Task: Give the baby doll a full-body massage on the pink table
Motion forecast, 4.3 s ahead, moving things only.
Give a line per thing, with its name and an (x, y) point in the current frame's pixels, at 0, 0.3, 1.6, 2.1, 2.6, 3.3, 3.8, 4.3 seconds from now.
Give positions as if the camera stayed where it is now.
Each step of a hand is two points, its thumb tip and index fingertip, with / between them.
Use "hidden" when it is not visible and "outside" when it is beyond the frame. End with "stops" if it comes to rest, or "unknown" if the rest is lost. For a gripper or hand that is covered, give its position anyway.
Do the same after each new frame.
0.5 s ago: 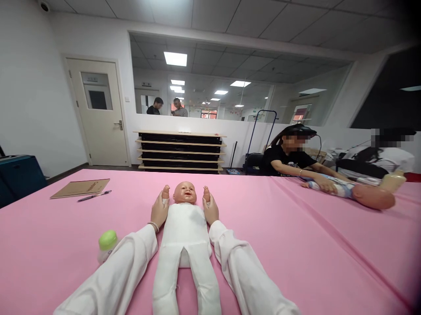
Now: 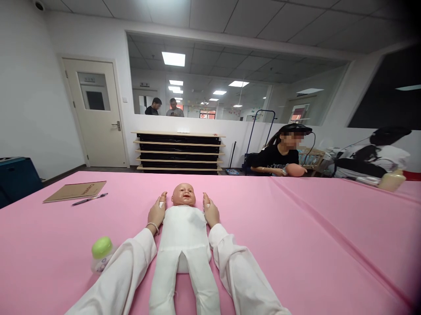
left hand: (165, 198)/(165, 195) (163, 203)/(158, 195) (160, 233)/(161, 223) (165, 202)/(159, 194) (164, 200)/(162, 194) (157, 227)/(153, 214) (156, 236)/(160, 223) (168, 201)/(165, 196)
right hand: (204, 198)/(204, 195) (209, 204)/(211, 198) (206, 220)/(203, 219) (212, 201)/(215, 196) (207, 201)/(209, 196) (213, 233)/(220, 217) unknown

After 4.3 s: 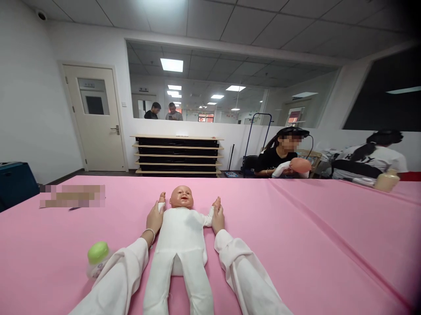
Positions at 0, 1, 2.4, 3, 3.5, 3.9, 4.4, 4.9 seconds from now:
left hand: (165, 204)/(163, 199) (142, 211)/(125, 211) (156, 209)/(140, 200) (165, 213)/(165, 200) (152, 208)/(134, 202) (167, 215)/(175, 204) (147, 210)/(128, 207) (164, 213)/(166, 198)
right hand: (216, 204)/(218, 200) (220, 206)/(224, 202) (210, 212)/(213, 201) (199, 215)/(196, 205) (210, 210)/(217, 201) (194, 218)/(187, 211) unknown

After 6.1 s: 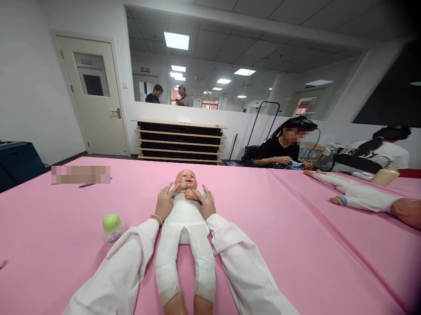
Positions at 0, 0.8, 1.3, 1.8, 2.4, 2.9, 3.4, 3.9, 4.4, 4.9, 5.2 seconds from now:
left hand: (171, 197)/(178, 185) (138, 190)/(132, 190) (138, 190)/(132, 190) (148, 182)/(140, 175) (176, 189)/(180, 180) (142, 188)/(133, 185) (157, 180)/(148, 173) (181, 192)/(183, 186) (144, 184)/(139, 183) (157, 179)/(151, 172) (183, 195)/(188, 187)

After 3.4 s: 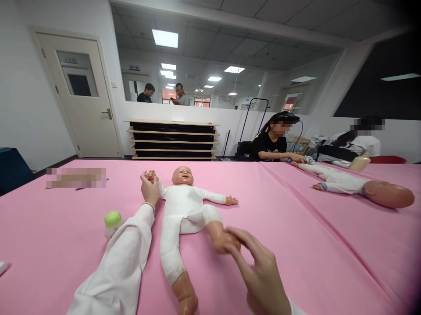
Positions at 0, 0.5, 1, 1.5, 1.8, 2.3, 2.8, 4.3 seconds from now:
left hand: (155, 177)/(146, 171) (178, 186)/(181, 180) (142, 182)/(137, 181) (155, 176)/(148, 170) (180, 189)/(185, 181) (155, 178)/(150, 172) (143, 182)/(135, 180) (143, 183)/(137, 180)
right hand: (232, 242)/(227, 229) (202, 200)/(199, 196) unknown

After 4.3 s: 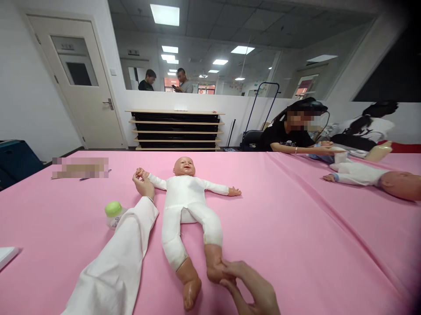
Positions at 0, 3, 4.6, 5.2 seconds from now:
right hand: (226, 276)/(222, 274) (234, 172)/(233, 170) (232, 170)/(230, 172) (180, 181)/(176, 179)

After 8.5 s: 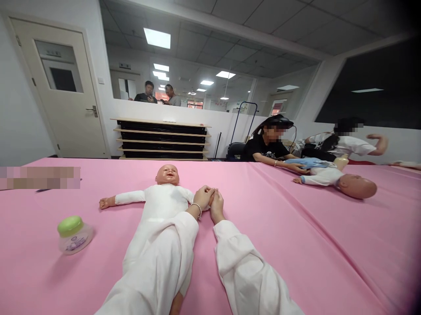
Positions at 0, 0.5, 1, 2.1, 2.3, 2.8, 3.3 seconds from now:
left hand: (213, 189)/(213, 191) (214, 189)/(215, 190) (212, 188)/(213, 189) (211, 186)/(211, 188) (215, 192)/(214, 192) (220, 197)/(217, 195) (136, 195)/(139, 185)
right hand: (216, 187)/(210, 191) (215, 190)/(215, 191) (218, 187)/(213, 191) (215, 189)/(214, 190) (221, 190)/(219, 191) (218, 192)/(218, 195) (222, 199)/(226, 194)

